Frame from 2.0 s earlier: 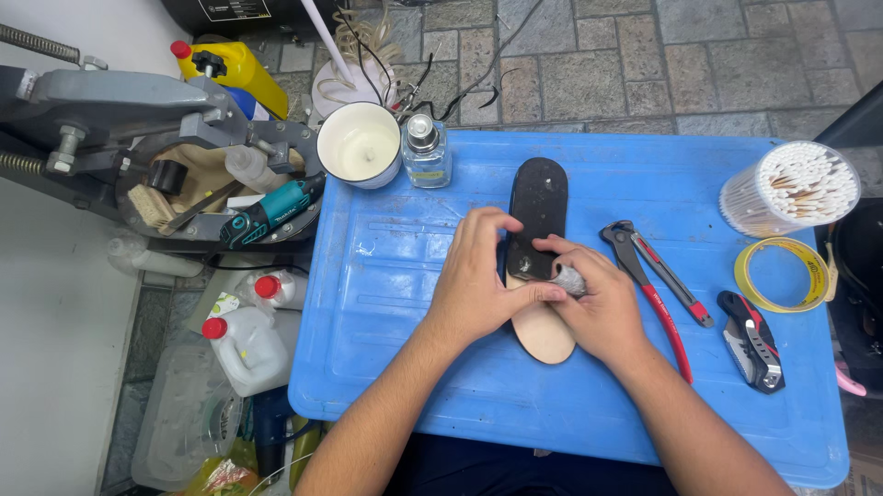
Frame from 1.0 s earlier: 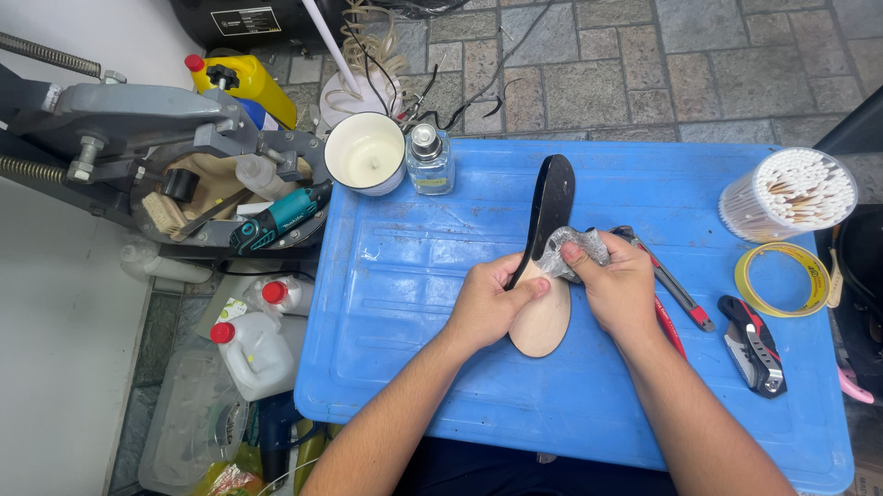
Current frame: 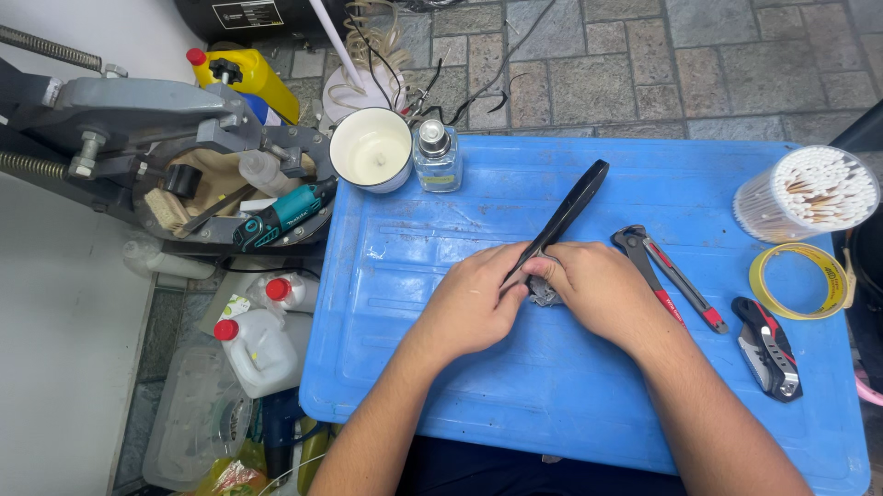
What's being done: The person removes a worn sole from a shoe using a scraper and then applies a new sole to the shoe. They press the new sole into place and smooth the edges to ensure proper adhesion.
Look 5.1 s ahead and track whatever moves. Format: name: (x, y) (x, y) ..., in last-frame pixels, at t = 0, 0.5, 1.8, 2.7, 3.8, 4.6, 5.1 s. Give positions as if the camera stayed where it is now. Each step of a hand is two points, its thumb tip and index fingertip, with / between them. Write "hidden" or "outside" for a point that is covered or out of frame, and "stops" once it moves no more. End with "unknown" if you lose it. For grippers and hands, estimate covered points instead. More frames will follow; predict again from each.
tan and black shoe sole with worn gray rubber layer: (538, 251) (537, 248) (537, 265) (532, 241) (504, 252) (502, 268) (505, 269)
left hand: (525, 289)/(540, 246) (525, 252)/(530, 248) (526, 271)/(521, 277) (536, 193)/(520, 228) (505, 186)/(485, 222) (489, 219)/(483, 245) (495, 216)/(484, 246)
right hand: (531, 262)/(542, 272) (531, 261)/(551, 270) (523, 294)/(555, 296) (514, 269)/(523, 278) (496, 279)/(498, 293) (491, 285)/(524, 288) (501, 293)/(509, 285)

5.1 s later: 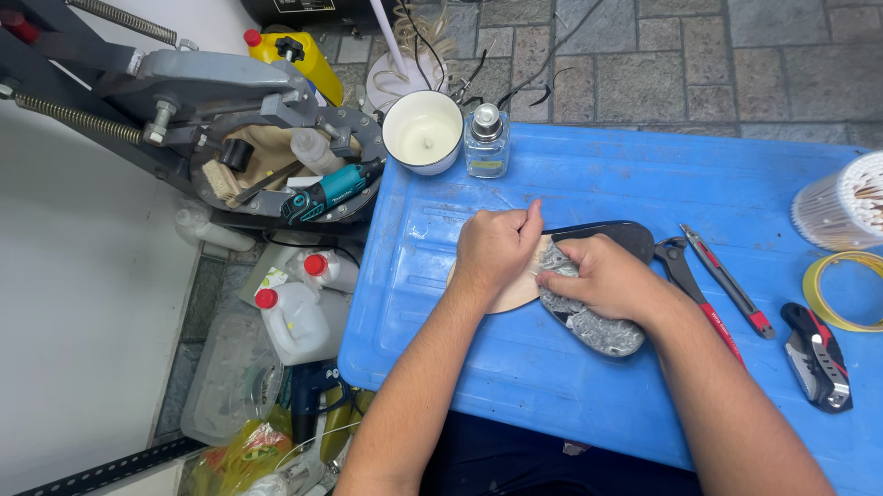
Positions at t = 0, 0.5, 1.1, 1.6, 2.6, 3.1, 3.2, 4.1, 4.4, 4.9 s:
tan and black shoe sole with worn gray rubber layer: (546, 259) (546, 261) (532, 271) (550, 276) (594, 271) stops
left hand: (541, 205)/(526, 234) (544, 206)/(525, 233) (518, 256)/(518, 235) (566, 284)/(559, 250) (595, 249)/(615, 224) (581, 276)/(594, 266) (580, 275)/(587, 265) (575, 255)/(577, 246) (568, 285)/(589, 270) (591, 267)/(587, 254)
right hand: (541, 282)/(548, 276) (551, 290)/(574, 285) (575, 277)/(578, 207) (567, 241)/(580, 204) (618, 299)/(619, 252) (606, 297)/(620, 243) (606, 295)/(616, 247) (601, 300)/(608, 258) (602, 302)/(608, 257) (588, 293)/(612, 256)

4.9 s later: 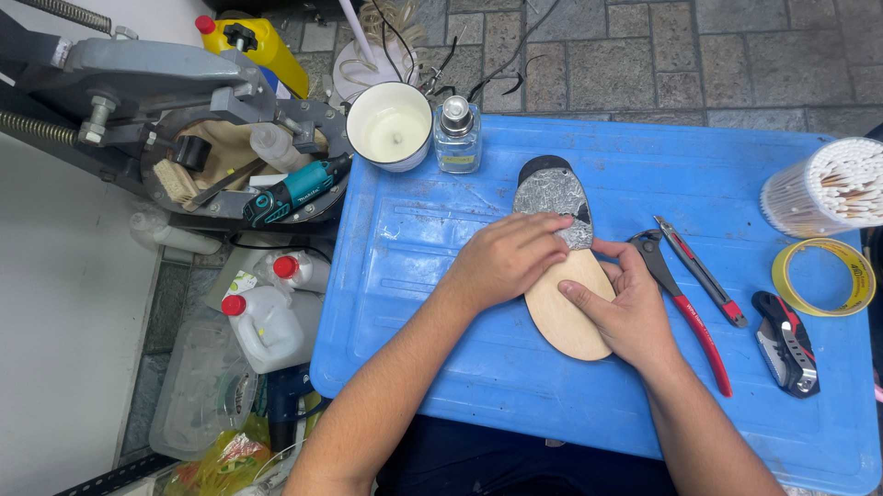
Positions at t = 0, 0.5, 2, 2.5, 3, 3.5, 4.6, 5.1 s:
tan and black shoe sole with worn gray rubber layer: (563, 259) (561, 258) (555, 254) (557, 257) (551, 263) (556, 261) (532, 254) (522, 250)
left hand: (566, 258)/(561, 246) (564, 254)/(565, 234) (566, 222)/(556, 212) (567, 247)/(557, 207) (548, 243)/(531, 230) (555, 250)/(528, 192) (531, 226)/(545, 205) (537, 236)/(533, 234)
right hand: (564, 285)/(587, 246) (574, 253)/(560, 255) (564, 264)/(560, 253) (569, 265)/(561, 254) (558, 272)/(566, 249) (564, 255)/(609, 202) (529, 250)/(546, 254) (525, 238)/(528, 246)

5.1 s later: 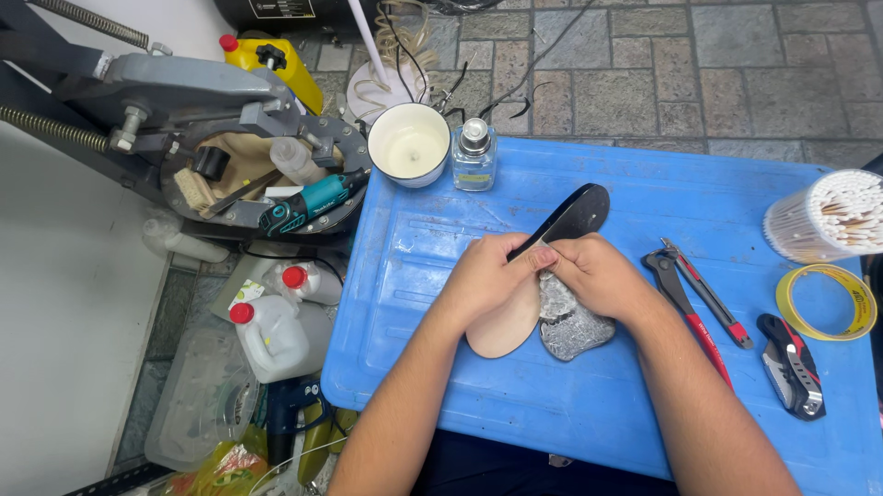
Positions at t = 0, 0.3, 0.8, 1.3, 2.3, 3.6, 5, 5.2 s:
tan and black shoe sole with worn gray rubber layer: (535, 269) (535, 271) (536, 276) (529, 283) (524, 289) (528, 292) (580, 293) (592, 293)
left hand: (551, 256)/(546, 253) (552, 260)/(553, 263) (540, 264)/(550, 263) (526, 247)/(520, 261) (514, 218)/(505, 243) (522, 219)/(513, 242) (579, 268)/(529, 227) (490, 316)/(415, 264)
right hand: (539, 257)/(540, 264) (550, 261)/(542, 267) (557, 270)/(549, 289) (517, 285)/(539, 309) (537, 310)/(549, 329) (553, 332)/(573, 352) (587, 291)/(597, 276) (600, 286)/(614, 273)

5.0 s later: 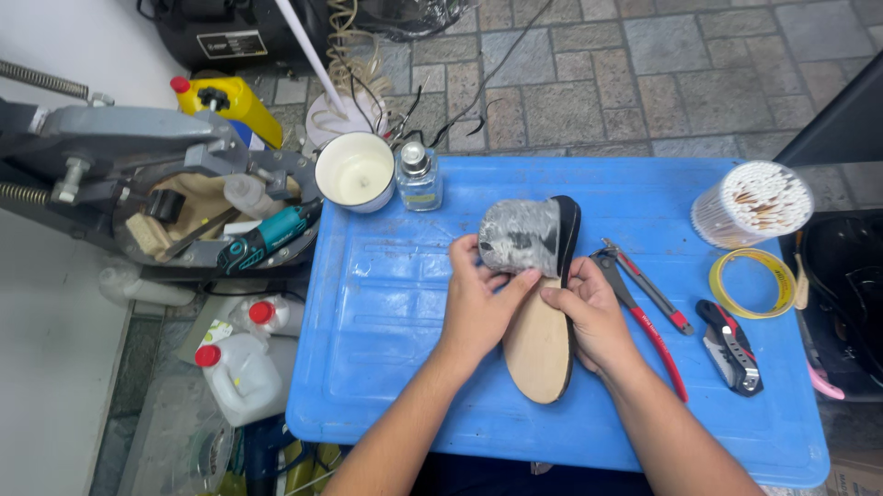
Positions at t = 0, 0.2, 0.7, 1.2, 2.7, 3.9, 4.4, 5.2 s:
tan and black shoe sole with worn gray rubber layer: (541, 295) (554, 293) (554, 294) (552, 293) (546, 335) (536, 337) (529, 303) (535, 300)
left hand: (535, 271)/(487, 235) (443, 323)/(368, 280) (305, 406)/(236, 386) (397, 372)/(348, 327) (522, 295)/(500, 304) (512, 324)/(514, 312) (504, 315)/(500, 233) (520, 258)/(492, 218)
right hand: (550, 292)/(558, 277) (561, 286)/(573, 272) (559, 289)/(567, 273) (559, 285)/(565, 272) (562, 338)/(536, 335) (543, 347)/(523, 340) (539, 313)/(554, 252) (527, 282)/(530, 252)

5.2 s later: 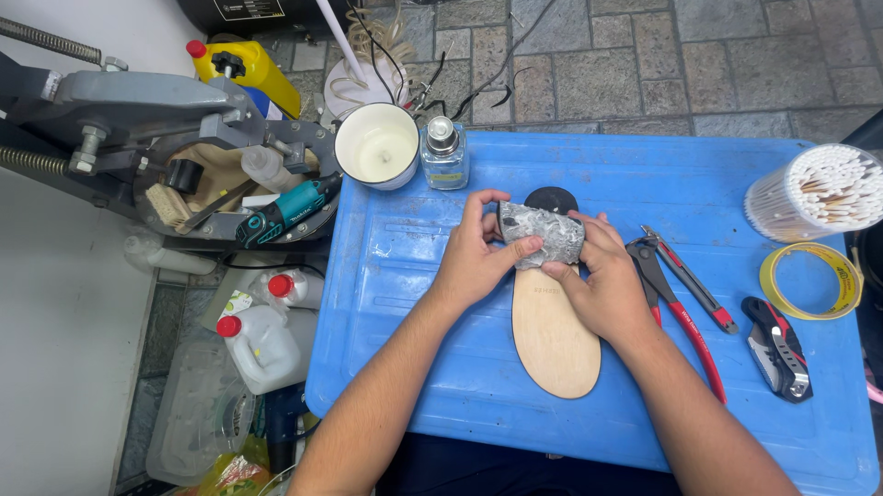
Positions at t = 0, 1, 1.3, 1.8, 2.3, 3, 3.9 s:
tan and black shoe sole with worn gray rubber layer: (552, 289) (542, 286) (539, 285) (545, 278) (548, 266) (553, 266) (545, 271)
left hand: (539, 245)/(509, 201) (542, 293)/(509, 243) (532, 274)/(541, 268) (536, 268)/(544, 256) (539, 244)/(539, 235) (542, 255)/(549, 250) (546, 237)/(541, 232)
right hand: (544, 270)/(549, 238) (540, 254)/(549, 240) (555, 260)/(548, 239) (533, 291)/(591, 211) (544, 278)/(585, 224) (555, 281)/(578, 246) (547, 286)/(576, 250)

